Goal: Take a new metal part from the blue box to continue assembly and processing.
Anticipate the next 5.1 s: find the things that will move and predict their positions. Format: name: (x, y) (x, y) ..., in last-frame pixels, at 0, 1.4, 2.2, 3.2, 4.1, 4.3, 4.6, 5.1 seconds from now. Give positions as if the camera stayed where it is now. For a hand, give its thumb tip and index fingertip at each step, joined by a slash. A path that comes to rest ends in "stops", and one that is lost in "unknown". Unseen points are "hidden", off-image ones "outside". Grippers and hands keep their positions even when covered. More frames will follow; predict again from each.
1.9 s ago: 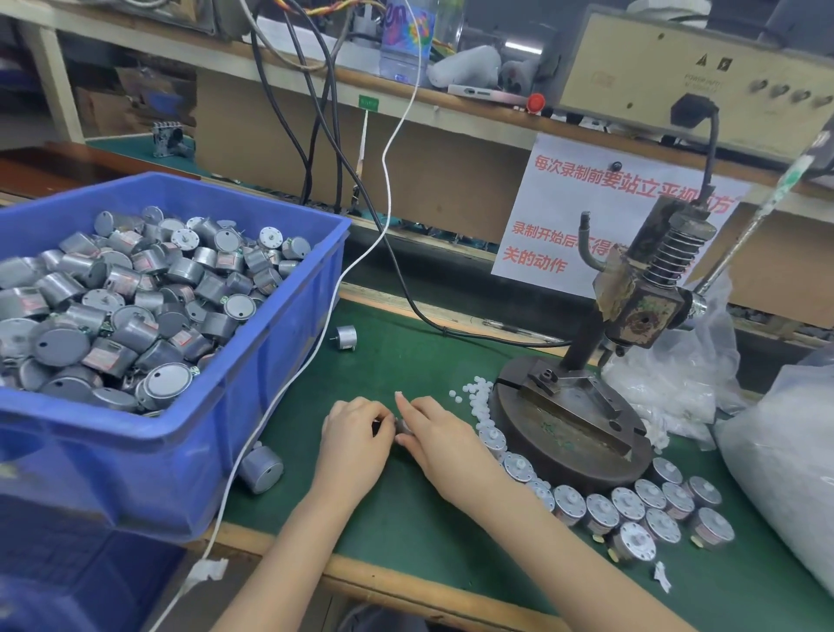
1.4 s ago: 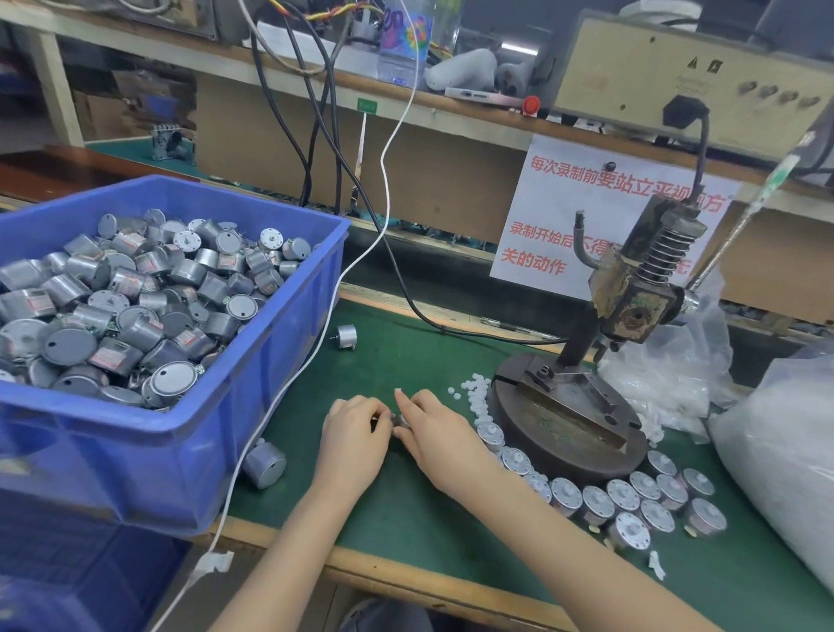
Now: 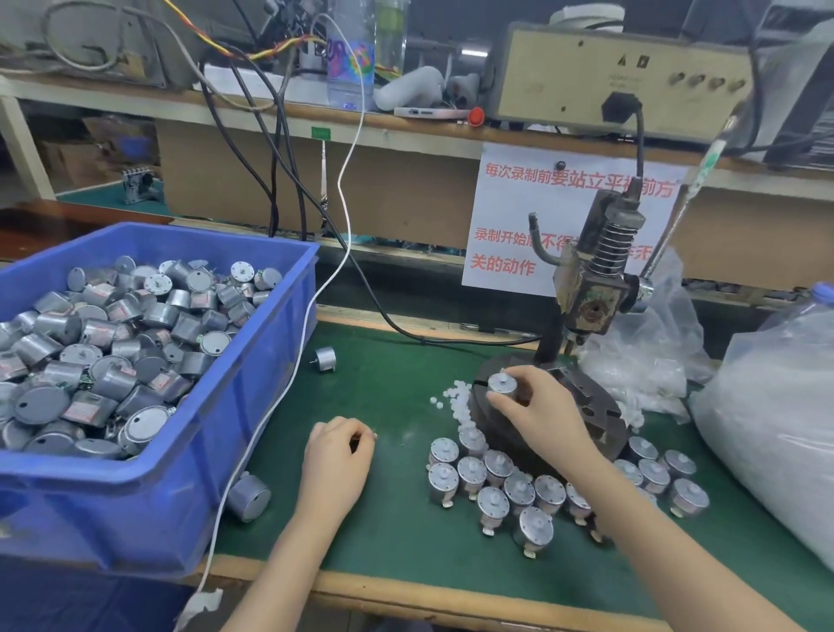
small silver cylindrical motor: (502, 386) (560, 379) (558, 377) (674, 506) stops
metal press lever with green and white tape: (691, 193) (710, 199) (691, 194) stops
left hand: (363, 426)/(372, 436) (372, 434)/(371, 446) (371, 437)/(369, 444) (397, 415)/(406, 419) (415, 409)/(423, 404) (396, 420)/(404, 427) (393, 424)/(402, 407) (386, 428)/(390, 402)
right hand: (487, 390)/(498, 371) (686, 205)/(689, 200) (545, 373)/(551, 361) (655, 518)/(661, 485) (419, 385)/(418, 392) (388, 364)/(389, 374) (348, 369)/(351, 355) (326, 367)/(323, 350)

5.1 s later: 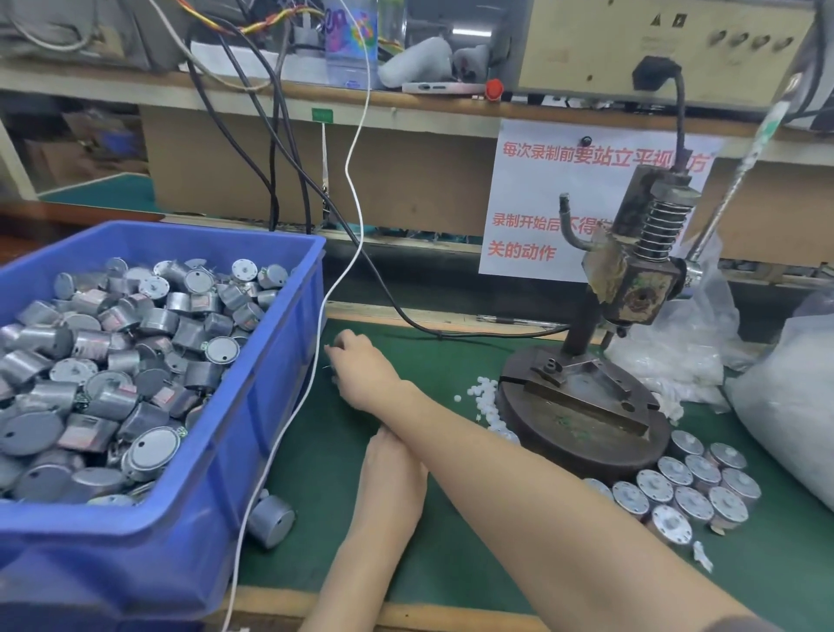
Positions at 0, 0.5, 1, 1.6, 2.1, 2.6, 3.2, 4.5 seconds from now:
small silver cylindrical motor: (338, 348) (333, 363) (436, 385) (445, 443) (442, 440) (431, 443) hidden (586, 371)
left hand: (411, 435)/(413, 406) (414, 439)/(418, 417) (437, 465)/(438, 464) (391, 451)/(419, 431) (391, 451)/(419, 436) (393, 449)/(417, 441) (395, 446)/(420, 442) (602, 380)/(581, 357)
right hand: (341, 371)/(336, 352) (332, 370)/(339, 352) (422, 380)/(429, 368) (435, 435)/(425, 397) (430, 436)/(423, 397) (423, 445)/(408, 402) (423, 448)/(414, 402) (695, 339)/(673, 350)

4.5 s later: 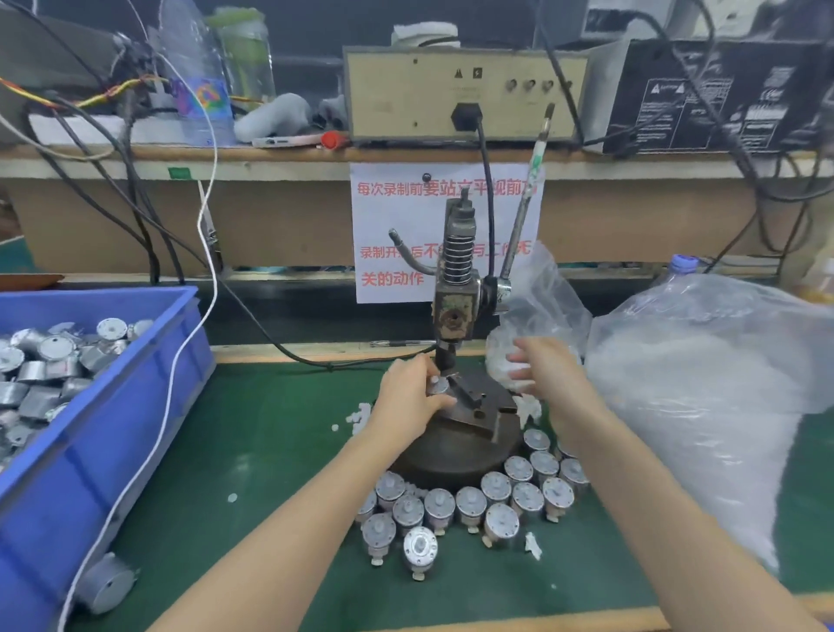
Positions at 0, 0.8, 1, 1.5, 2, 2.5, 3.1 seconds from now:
small silver cylindrical motor: (438, 387) (449, 385) (448, 385) (447, 384) (440, 391) (349, 458) (355, 552)
metal press lever with green and white tape: (526, 194) (542, 193) (550, 202) (557, 256) (530, 195) stops
left hand: (454, 393)/(436, 374) (468, 388)/(442, 371) (465, 388)/(442, 371) (462, 383)/(440, 367) (453, 383)/(435, 374) (362, 470)/(355, 440) (368, 554)/(369, 513)
right hand: (517, 346)/(512, 357) (521, 186)/(524, 169) (523, 186)/(533, 196) (523, 252)/(541, 259) (517, 277)/(550, 246) (382, 392)/(364, 397) (355, 429)/(350, 422)

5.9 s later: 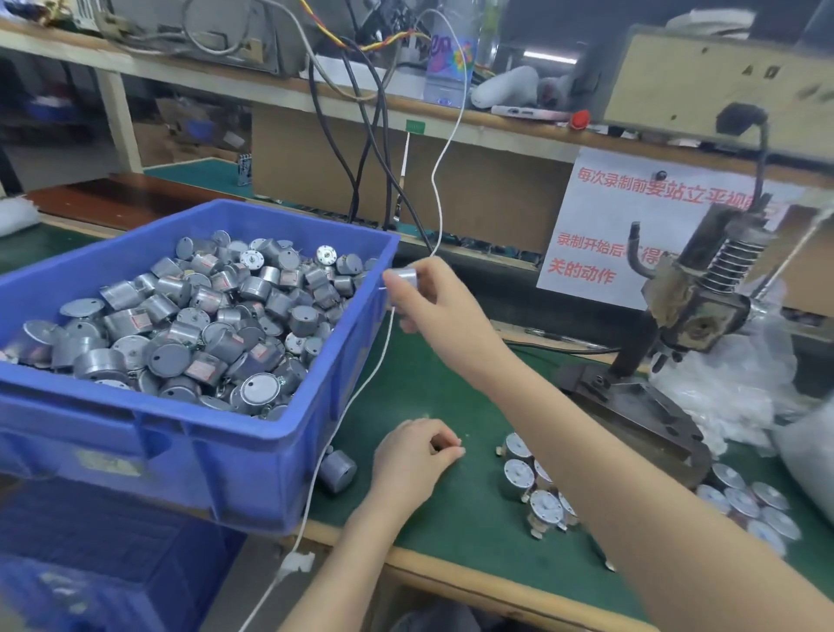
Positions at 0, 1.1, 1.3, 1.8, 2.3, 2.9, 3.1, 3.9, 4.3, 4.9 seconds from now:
small silver cylindrical motor: (401, 280) (470, 434) (467, 435) (450, 436) (452, 441) (449, 441) (447, 441) (459, 438) (449, 441) (468, 411)
left hand: (456, 442)/(453, 439) (464, 456)/(447, 442) (464, 454)/(447, 442) (457, 451)/(443, 434) (460, 450)/(446, 434) (462, 444)/(449, 431) (465, 444)/(452, 430) (465, 453)/(449, 435) (463, 449)/(449, 432) (480, 419)/(480, 394)
right hand: (380, 272)/(391, 286) (459, 425)/(456, 395) (457, 430)/(455, 399) (443, 440)/(435, 395) (445, 442)/(440, 398) (446, 439)/(440, 395) (444, 440)/(440, 395) (450, 428)/(441, 396) (442, 441)/(437, 397) (472, 391)/(461, 386)

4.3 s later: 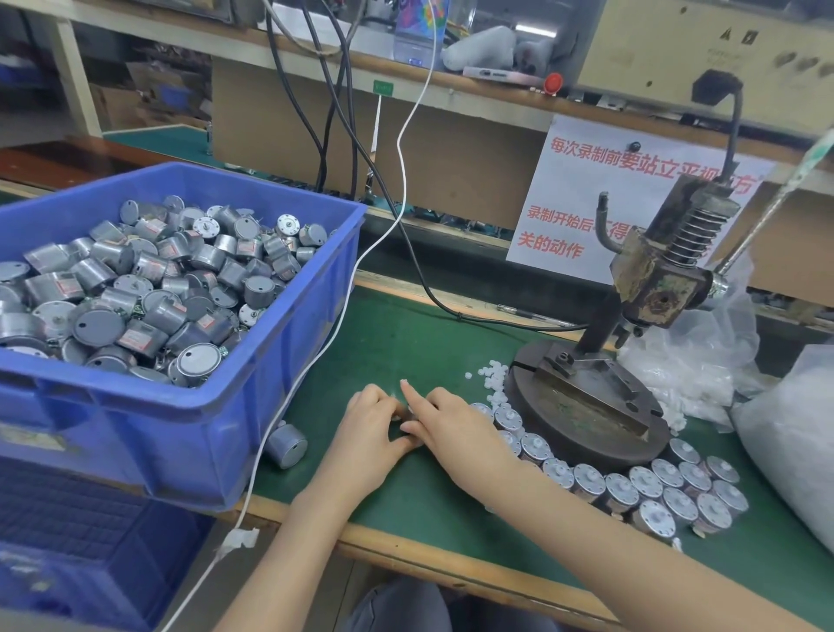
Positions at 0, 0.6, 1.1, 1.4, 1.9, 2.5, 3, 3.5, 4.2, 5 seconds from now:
small silver cylindrical motor: (408, 416) (427, 385) (583, 370) (592, 372) (595, 369) (594, 368) (597, 370) (625, 441) (619, 520) (601, 504)
metal press lever with green and white tape: (782, 195) (782, 195) (782, 195) (782, 195) (792, 188) outside (823, 195) (799, 190) stops
left hand: (421, 424)/(409, 407) (438, 393)/(440, 368) (598, 383)/(589, 358) (609, 383)/(592, 356) (611, 378)/(591, 339) (611, 376)/(588, 344) (615, 375)/(593, 351) (622, 445)/(628, 424) (516, 415)/(520, 402) (494, 435)/(491, 417)
right hand: (399, 415)/(397, 372) (431, 365)/(422, 360) (616, 359)/(593, 374) (735, 328)/(706, 339) (764, 191)/(767, 183) (812, 261)/outside (789, 216)/(824, 183) (617, 447)/(617, 424) (597, 516)/(602, 473) (572, 523)/(609, 514)

